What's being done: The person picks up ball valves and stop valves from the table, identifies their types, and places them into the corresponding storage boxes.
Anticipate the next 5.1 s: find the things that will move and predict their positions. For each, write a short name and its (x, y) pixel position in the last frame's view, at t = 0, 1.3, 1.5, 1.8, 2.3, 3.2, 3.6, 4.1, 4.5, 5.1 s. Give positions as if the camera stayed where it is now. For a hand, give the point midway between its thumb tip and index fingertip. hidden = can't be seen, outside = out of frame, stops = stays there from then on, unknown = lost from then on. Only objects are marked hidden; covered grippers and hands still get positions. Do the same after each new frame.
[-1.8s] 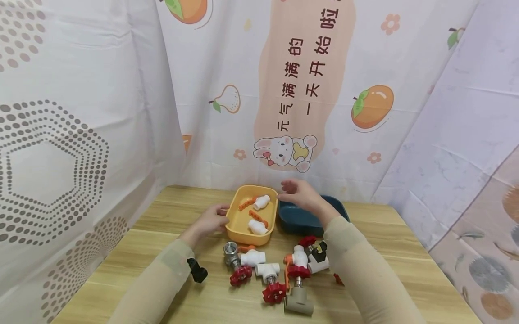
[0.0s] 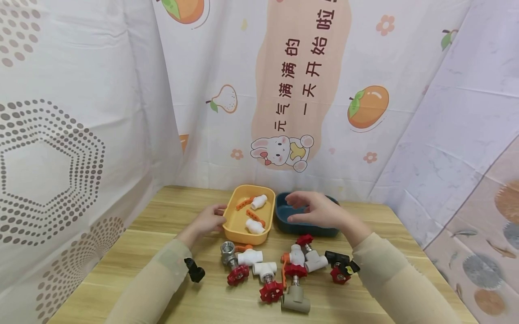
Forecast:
right hand: (285, 211) (262, 243) (259, 246) (256, 251) (252, 258) (247, 263) (244, 263) stops

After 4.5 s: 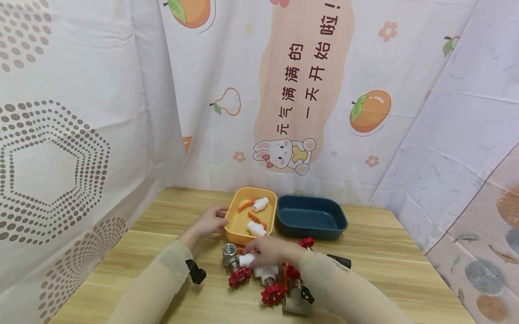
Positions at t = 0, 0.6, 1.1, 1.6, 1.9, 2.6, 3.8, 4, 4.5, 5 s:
white ball valve with orange lever: (249, 259) (249, 257) (253, 255) (257, 253) (261, 250) (267, 242) (283, 220) (282, 217) (277, 210) (270, 203)
right hand: (244, 265) (245, 264) (248, 261) (254, 258) (256, 256) (264, 247) (281, 224) (280, 221) (274, 213) (267, 207)

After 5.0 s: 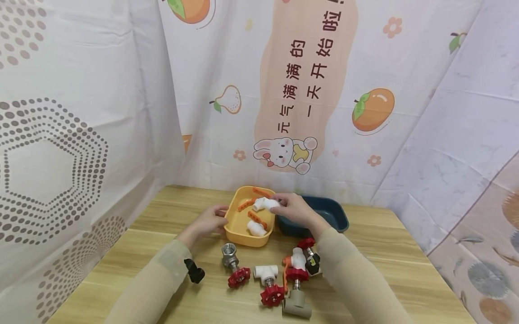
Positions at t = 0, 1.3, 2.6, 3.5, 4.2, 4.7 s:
white ball valve with orange lever: (270, 202) (262, 203) (259, 216) stops
right hand: (267, 207) (260, 205) (263, 204) (281, 201) (291, 201) (296, 206)

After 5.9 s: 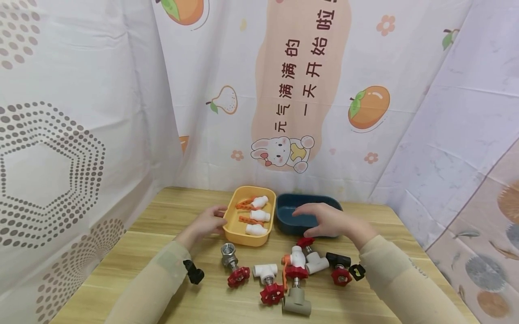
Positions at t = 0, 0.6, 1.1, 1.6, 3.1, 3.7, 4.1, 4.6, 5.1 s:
white ball valve with orange lever: (296, 257) (296, 257) (296, 257) (296, 257) (293, 259) (294, 256) (295, 253) (297, 249) (298, 244)
right hand: (297, 227) (295, 242) (294, 251) (293, 258) (293, 263) (293, 259) (294, 257) (297, 253) (296, 248)

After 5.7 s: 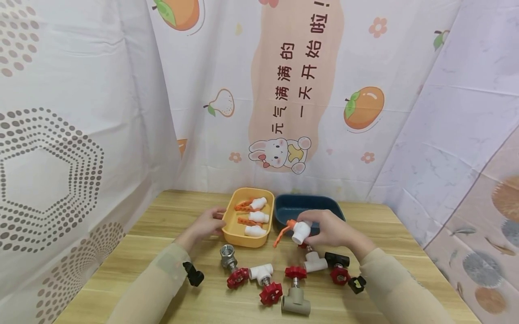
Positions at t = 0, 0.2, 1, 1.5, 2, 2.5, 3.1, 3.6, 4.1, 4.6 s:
white ball valve with orange lever: (299, 231) (301, 229) (298, 226) (291, 218) (282, 209) (274, 203) (268, 201) (265, 203) (264, 206) (258, 211)
right hand: (298, 235) (300, 232) (297, 230) (290, 223) (281, 213) (271, 206) (266, 205) (263, 207) (262, 208) (257, 214)

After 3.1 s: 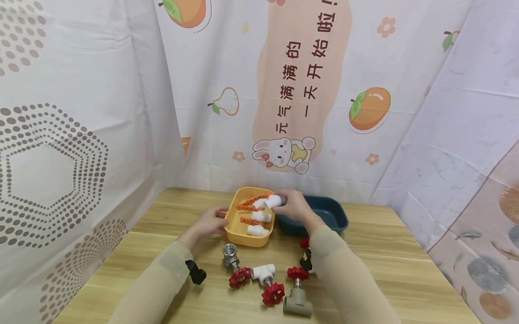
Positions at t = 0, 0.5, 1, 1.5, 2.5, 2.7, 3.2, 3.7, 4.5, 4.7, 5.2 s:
white ball valve with orange lever: (272, 201) (268, 203) (267, 205) (261, 211) (250, 218) stops
right hand: (270, 204) (266, 207) (265, 208) (260, 213) (264, 212) (264, 211) (266, 210) (273, 205) (294, 200) (299, 199) (313, 198)

